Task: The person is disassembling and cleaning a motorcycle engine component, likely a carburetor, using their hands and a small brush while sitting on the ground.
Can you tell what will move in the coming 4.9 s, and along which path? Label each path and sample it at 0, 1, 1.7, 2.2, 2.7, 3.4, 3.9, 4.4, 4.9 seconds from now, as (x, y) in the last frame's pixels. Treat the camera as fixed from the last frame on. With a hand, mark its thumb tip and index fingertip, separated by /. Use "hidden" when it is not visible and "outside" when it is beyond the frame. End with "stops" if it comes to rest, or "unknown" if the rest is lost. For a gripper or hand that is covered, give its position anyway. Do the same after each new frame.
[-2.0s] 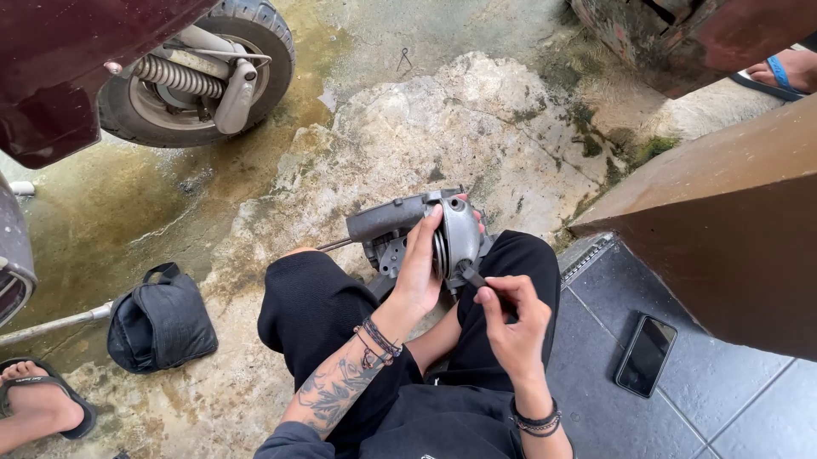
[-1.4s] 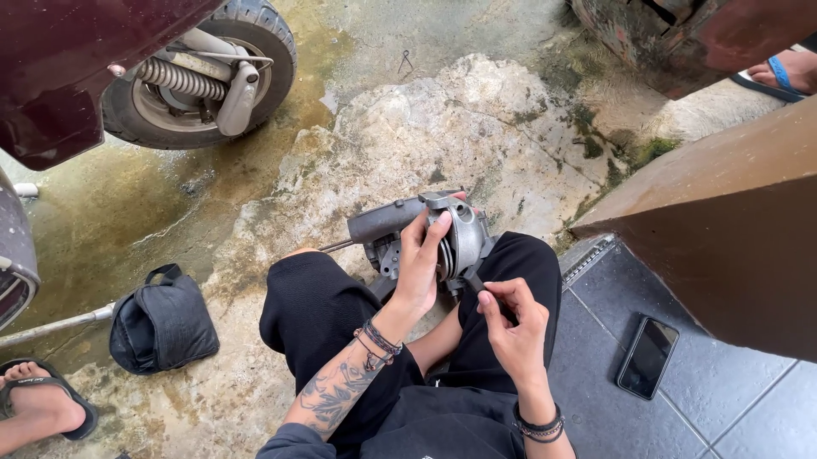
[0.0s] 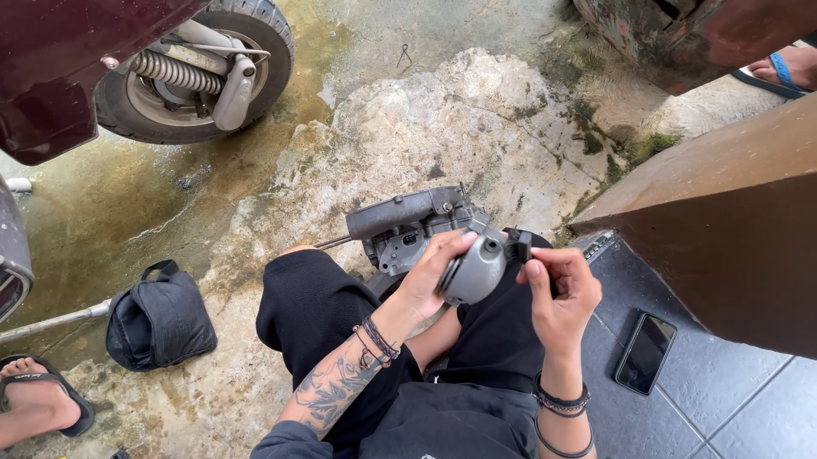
gray metal gear selector housing: (475, 268) (450, 242) (461, 240) (447, 235) (474, 262) (480, 289) (478, 292) (480, 299) (472, 283)
small black brush: (522, 251) (481, 288) (492, 270) (466, 287) (545, 250) (547, 250) (553, 248) (558, 256) (543, 269)
left hand: (481, 235)/(483, 235) (434, 205)/(464, 204) (463, 218)/(466, 219) (434, 215)/(441, 214) (489, 246)/(485, 241) (490, 262)/(489, 262) (492, 270)/(489, 267) (490, 275)/(490, 269) (475, 252)/(489, 249)
right hand: (532, 259)/(532, 252) (483, 291)/(488, 274) (491, 275)/(487, 264) (470, 289)/(470, 277) (505, 266)/(520, 245) (528, 293)/(531, 255) (528, 278)/(540, 247) (533, 277)/(549, 251) (516, 300)/(540, 267)

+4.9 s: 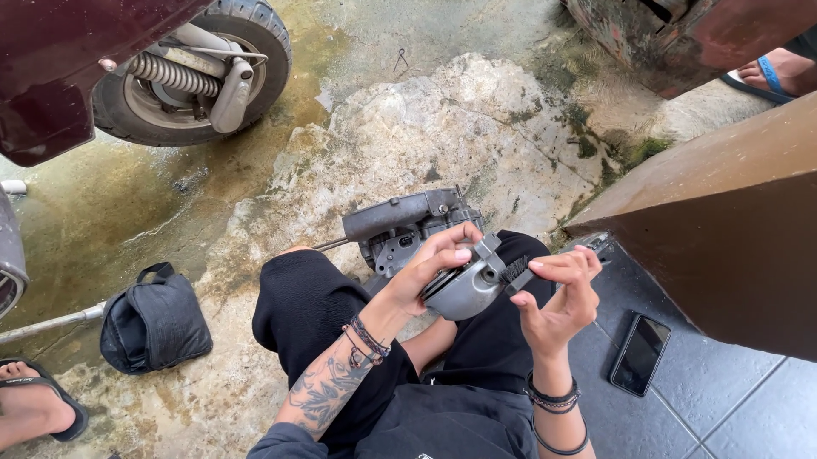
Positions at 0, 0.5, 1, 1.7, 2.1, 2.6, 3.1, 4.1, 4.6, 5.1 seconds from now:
gray metal gear selector housing: (466, 283) (459, 257) (449, 246) (449, 250) (448, 248) (455, 255) (465, 252) (473, 241) (464, 235) (453, 237)
small black brush: (536, 269) (540, 266) (478, 291) (492, 277) (483, 289) (497, 273) (509, 258) (507, 271) (505, 281) (483, 290)
left hand: (469, 252)/(483, 250) (452, 226)/(468, 226) (432, 211)/(453, 215) (436, 220)/(454, 209) (434, 223)/(441, 229) (448, 226)/(452, 235) (454, 226)/(460, 233) (488, 244)/(465, 229) (494, 239)/(455, 196) (431, 190)/(466, 194)
right hand: (510, 299)/(533, 267) (534, 273)/(539, 255) (472, 292)/(478, 286) (500, 276)/(494, 274) (490, 293)/(495, 272) (506, 277)/(515, 249) (518, 262)/(528, 233) (506, 280)/(514, 250) (511, 291)/(523, 262) (493, 297)/(491, 264)

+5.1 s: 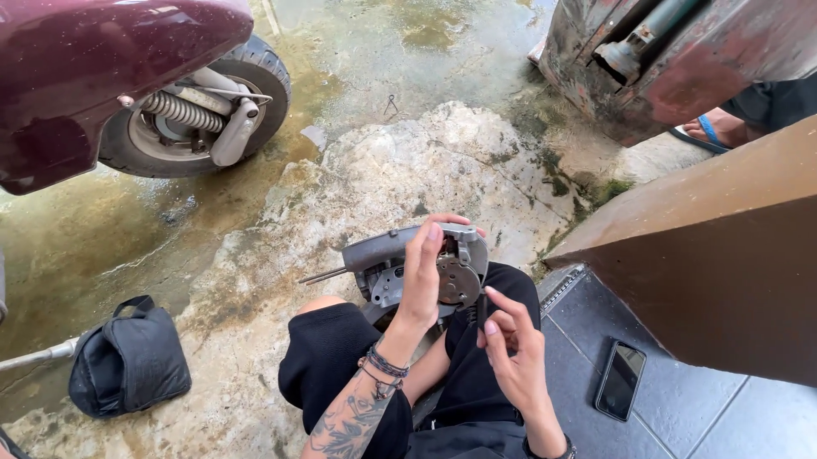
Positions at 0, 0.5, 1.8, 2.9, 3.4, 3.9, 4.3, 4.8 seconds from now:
gray metal gear selector housing: (458, 265) (467, 256) (464, 272) (471, 273) (465, 275) (472, 289) (470, 291) (465, 277)
small black brush: (481, 316) (490, 282) (492, 308) (505, 291) (495, 303) (502, 311) (513, 302) (497, 316)
left hand: (439, 223)/(468, 227) (463, 230)/(471, 222) (473, 246)/(472, 237) (489, 273)/(483, 232) (494, 270)/(481, 232) (504, 281)/(491, 248) (501, 291)/(488, 250) (494, 269)/(475, 236)
right hand: (491, 322)/(487, 292) (490, 295)/(497, 280) (485, 310)/(488, 305) (510, 299)/(515, 295) (501, 308)/(505, 303) (496, 319)/(509, 314) (507, 307)/(521, 306) (498, 317)/(501, 317)

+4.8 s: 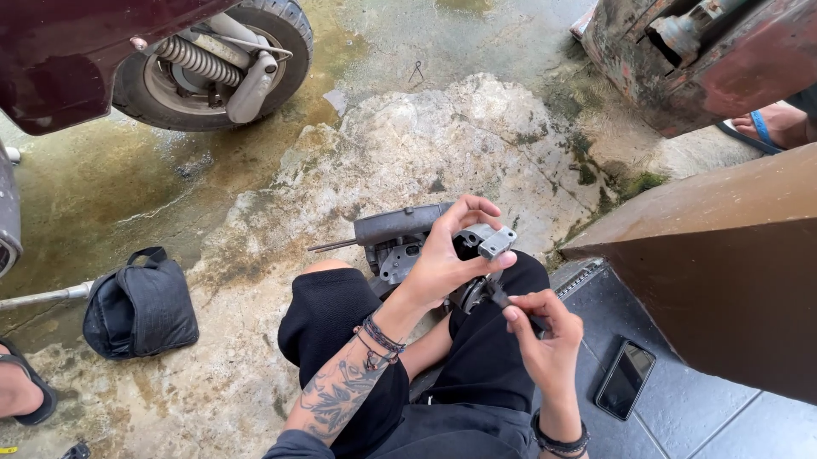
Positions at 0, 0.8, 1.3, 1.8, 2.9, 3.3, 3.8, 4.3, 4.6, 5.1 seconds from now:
small black brush: (509, 305) (495, 303) (507, 289) (493, 296) (496, 305) (488, 308) (501, 282) (520, 278) (517, 285) (526, 283)
left hand: (513, 256)/(496, 219) (506, 241)/(487, 220) (516, 249)/(495, 223) (505, 233)/(486, 215) (509, 236)/(491, 218) (499, 228)/(485, 210) (490, 224)/(478, 206) (517, 252)/(499, 222) (512, 247)/(499, 222) (523, 260)/(506, 237)
right hand: (510, 305)/(513, 306) (492, 306)/(495, 322) (510, 285)/(510, 307) (494, 303)/(495, 319) (492, 305)/(499, 311) (488, 311)/(495, 317) (502, 296)/(506, 305) (522, 277)/(518, 283) (518, 293)/(518, 303) (525, 287)/(525, 300)

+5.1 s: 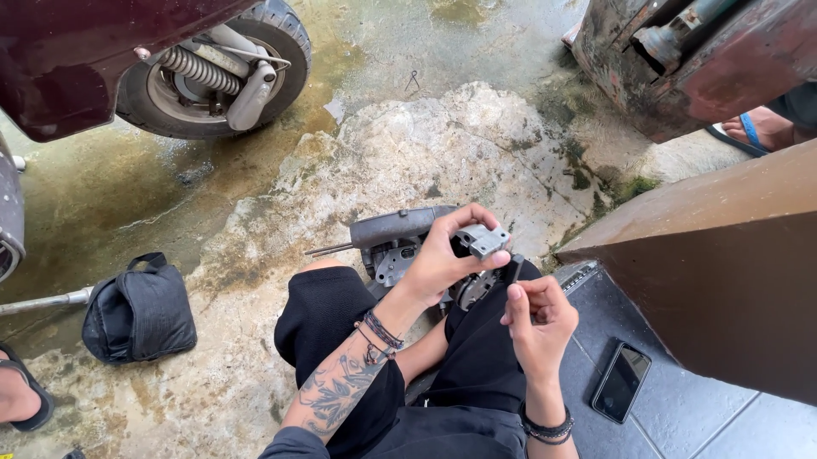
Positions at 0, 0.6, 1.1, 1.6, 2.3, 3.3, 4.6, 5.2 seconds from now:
gray metal gear selector housing: (477, 261) (459, 247) (475, 250) (446, 266) (443, 262) (465, 232) (483, 230) (470, 240)
small black brush: (516, 280) (496, 290) (491, 318) (495, 331) (486, 316) (493, 290) (532, 284) (526, 287)
left hand: (510, 257)/(495, 235) (474, 226)/(464, 202) (486, 234)/(485, 224) (455, 245)/(470, 240) (451, 234)/(450, 218) (472, 202)/(467, 194) (476, 214)/(484, 182) (460, 204)/(483, 185)
right hand: (515, 284)/(515, 298) (502, 300)/(501, 310) (490, 324)/(492, 316) (498, 337)/(500, 328) (488, 320)/(485, 316) (497, 294)/(494, 290) (540, 291)/(539, 290) (530, 297)/(531, 297)

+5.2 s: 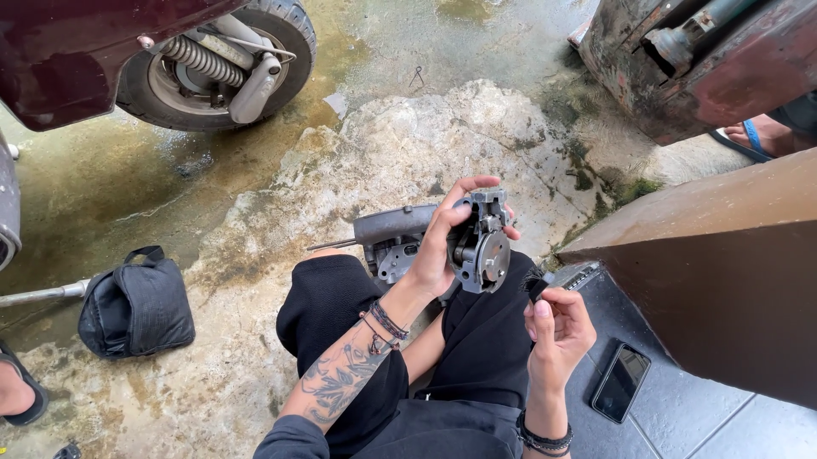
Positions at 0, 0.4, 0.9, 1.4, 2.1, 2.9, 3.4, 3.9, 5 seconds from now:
gray metal gear selector housing: (483, 242) (474, 241) (473, 252) (473, 255) (479, 260) (476, 258) (478, 259) (474, 254) (473, 241)
small black brush: (536, 289) (532, 290) (501, 283) (497, 297) (500, 302) (518, 278) (510, 286) (506, 287) (501, 277)
left hand: (474, 205)/(497, 186) (477, 215)/(488, 186) (485, 236)/(496, 194) (485, 246)/(500, 208) (502, 256)/(513, 217) (501, 248)/(504, 210) (499, 248)/(504, 212) (495, 240)/(500, 206) (492, 233)/(486, 204)
right hand: (540, 300)/(541, 300) (537, 299)/(538, 301) (513, 299)/(510, 287) (502, 306)/(502, 296) (496, 306)/(500, 296) (511, 284)/(512, 277) (506, 290)/(503, 281) (505, 290)/(502, 280) (503, 292)/(512, 266)

